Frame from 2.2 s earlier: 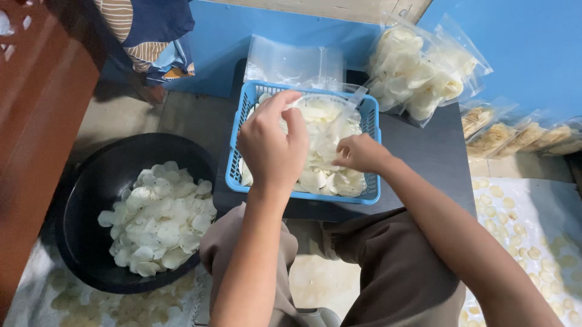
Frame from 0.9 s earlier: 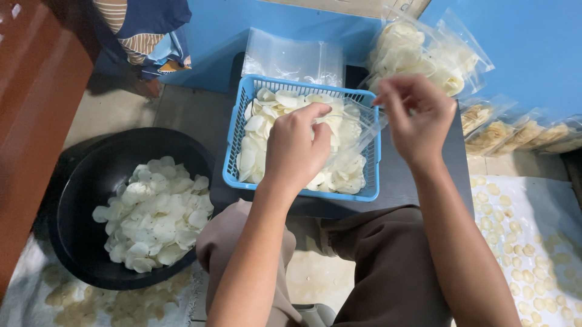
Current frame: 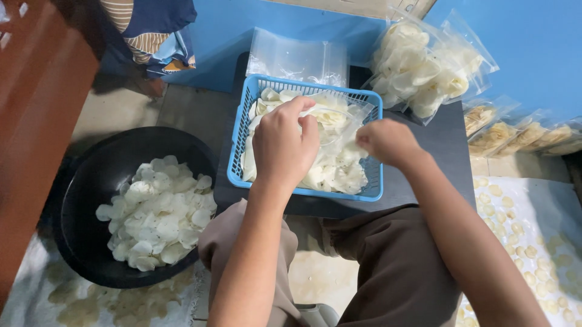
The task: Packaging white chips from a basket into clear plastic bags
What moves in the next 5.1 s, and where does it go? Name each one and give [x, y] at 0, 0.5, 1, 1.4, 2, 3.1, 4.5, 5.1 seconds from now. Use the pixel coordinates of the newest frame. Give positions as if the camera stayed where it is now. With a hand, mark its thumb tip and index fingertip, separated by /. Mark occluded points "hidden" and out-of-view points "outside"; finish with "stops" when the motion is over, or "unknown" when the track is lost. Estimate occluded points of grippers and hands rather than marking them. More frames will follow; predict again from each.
clear zip bag with chips: [336, 125] [341, 124] [340, 124] [337, 113] [374, 70] [370, 71] [373, 80] [375, 81]
handful of white chips: [358, 145] [357, 101] hidden hidden hidden hidden hidden hidden
left hand: [301, 119]/[313, 106] [310, 120]/[322, 106] [308, 116]/[317, 98] [313, 89]/[255, 29] [343, 112]/[333, 66] [367, 122]/[328, 60] [339, 98]/[337, 53] [363, 131]/[343, 82]
right hand: [362, 143]/[361, 143] [364, 97]/[370, 85] [395, 104]/[385, 64] [346, 130]/[346, 108] [418, 94]/[374, 60] [381, 107]/[381, 79] [412, 84]/[388, 55] [396, 104]/[376, 95]

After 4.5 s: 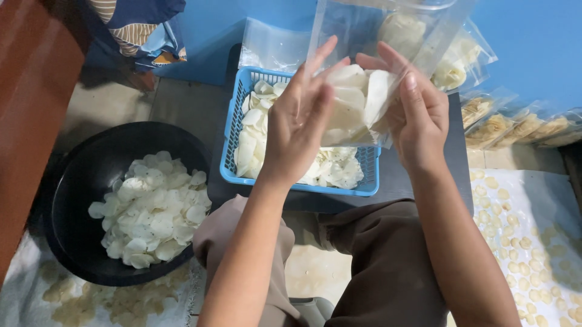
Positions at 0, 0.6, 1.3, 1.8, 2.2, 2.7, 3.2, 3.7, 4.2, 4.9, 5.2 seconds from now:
clear zip bag with chips: [368, 73] [370, 75] [368, 75] [366, 75] [366, 76] [351, 74] [347, 79] [331, 93] [317, 124] [321, 126] [327, 140]
left hand: [334, 91]/[332, 45] [358, 125]/[338, 75] [366, 120]/[332, 48] [372, 133]/[341, 63] [357, 115]/[330, 55] [283, 72]/[335, 64] [345, 106]/[337, 90] [312, 81]/[321, 73] [288, 97]/[301, 93] [290, 114]/[315, 97] [296, 120]/[321, 109]
right hand: [408, 78]/[383, 47] [392, 98]/[371, 89] [398, 81]/[385, 44] [378, 97]/[369, 86] [373, 100]/[373, 92] [405, 82]/[381, 63] [374, 100]/[366, 92] [357, 110]/[362, 67] [361, 126]/[337, 91] [329, 135]/[326, 123] [339, 132]/[337, 130]

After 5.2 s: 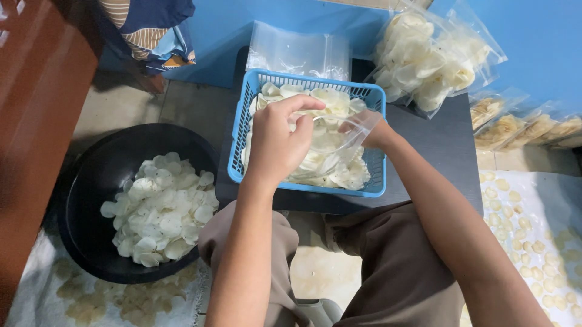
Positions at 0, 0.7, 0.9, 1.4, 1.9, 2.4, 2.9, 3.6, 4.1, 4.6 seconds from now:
clear zip bag with chips: [333, 141] [337, 143] [339, 143] [337, 142] [339, 142] [340, 139] [338, 137] [336, 128] [324, 127] [324, 126]
handful of white chips: hidden hidden hidden hidden hidden [379, 85] [367, 105] hidden hidden hidden
left hand: [302, 122]/[326, 110] [308, 127]/[334, 114] [311, 127]/[339, 114] [312, 126]/[337, 114] [313, 128]/[339, 115] [316, 127]/[334, 112] [310, 120]/[330, 104] [303, 116]/[323, 106] [289, 106]/[314, 95] [301, 101]/[317, 83]
right hand: [345, 133]/[343, 131] [341, 133]/[339, 126] [342, 145]/[337, 130] [341, 139]/[334, 132] [348, 131]/[343, 129] [390, 89]/[391, 73] [368, 119]/[362, 90] [367, 142]/[356, 87] [318, 146]/[311, 123] [330, 154]/[327, 131]

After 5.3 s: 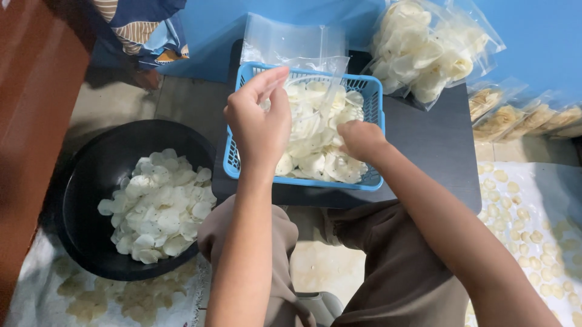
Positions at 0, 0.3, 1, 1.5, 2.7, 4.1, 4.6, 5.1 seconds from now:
clear zip bag with chips: [311, 104] [320, 112] [329, 121] [336, 116] [339, 116] [316, 96] [274, 69] [289, 76]
left hand: [275, 93]/[287, 69] [286, 99]/[304, 78] [308, 114]/[323, 88] [307, 113]/[323, 90] [316, 113]/[330, 91] [287, 96]/[289, 66] [251, 95]/[241, 50] [260, 97]/[255, 57]
right hand: [341, 150]/[344, 135] [356, 112]/[356, 112] [337, 107]/[332, 102] [394, 57]/[388, 52] [388, 84]/[390, 75] [369, 90]/[366, 91] [316, 148]/[302, 127] [331, 149]/[313, 123]

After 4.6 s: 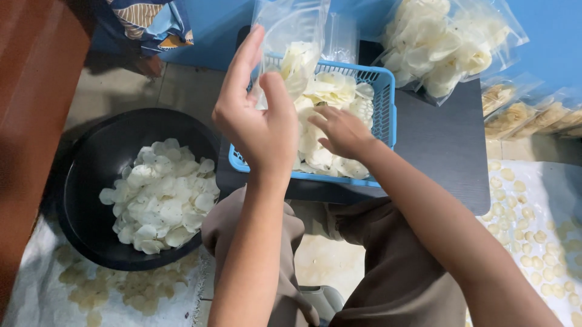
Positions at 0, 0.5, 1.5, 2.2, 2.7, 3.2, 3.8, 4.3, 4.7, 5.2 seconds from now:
clear zip bag with chips: [293, 55] [309, 62] [342, 106] [351, 120] [319, 108] [360, 63] [372, 55] [341, 61] [333, 62] [296, 59]
left hand: [267, 82]/[259, 33] [276, 85]/[273, 41] [315, 91]/[326, 65] [319, 104]/[340, 82] [286, 92]/[306, 75] [359, 109]/[340, 77] [376, 116]/[358, 58] [329, 68]/[353, 38] [301, 50]/[320, 13] [254, 58]/[266, 25]
right hand: [325, 140]/[311, 117] [340, 141]/[322, 114] [412, 45]/[414, 46] [372, 79]/[368, 71] [347, 122]/[346, 119] [419, 45]/[407, 40] [393, 74]/[407, 87] [391, 56]/[387, 37] [387, 62]/[395, 58] [359, 69]/[353, 67]

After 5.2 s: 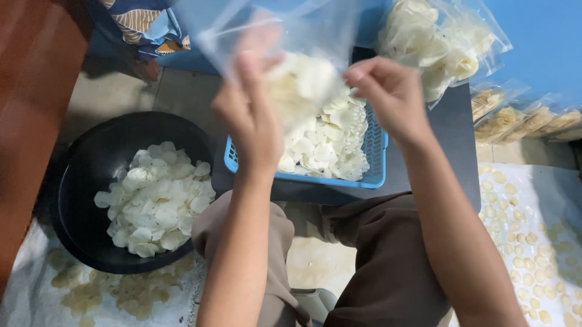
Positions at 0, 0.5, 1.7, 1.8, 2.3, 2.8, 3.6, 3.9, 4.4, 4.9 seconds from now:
clear zip bag with chips: [289, 65] [206, 60] [274, 57] [291, 60] [321, 66] [330, 76] [337, 85] [327, 96] [317, 106] [326, 110]
blue plastic basket of chips: [307, 123] [307, 123] [317, 134] [317, 135] [336, 142] [340, 143] [331, 135] stops
left hand: [249, 65]/[262, 34] [175, 74]/[167, 28] [266, 63]/[245, 28] [278, 66]/[262, 32] [302, 88]/[298, 46] [291, 109]/[308, 64] [299, 111]/[319, 76] [347, 97]/[311, 59] [302, 106]/[306, 92] [309, 130]/[324, 88]
right hand: [352, 76]/[346, 74] [277, 159]/[264, 145] [362, 145]/[340, 154] [359, 153]/[356, 140] [407, 141]/[405, 96] [400, 143]/[411, 110] [378, 116]/[402, 72] [326, 128]/[361, 58] [347, 125]/[350, 89] [343, 128]/[350, 133]

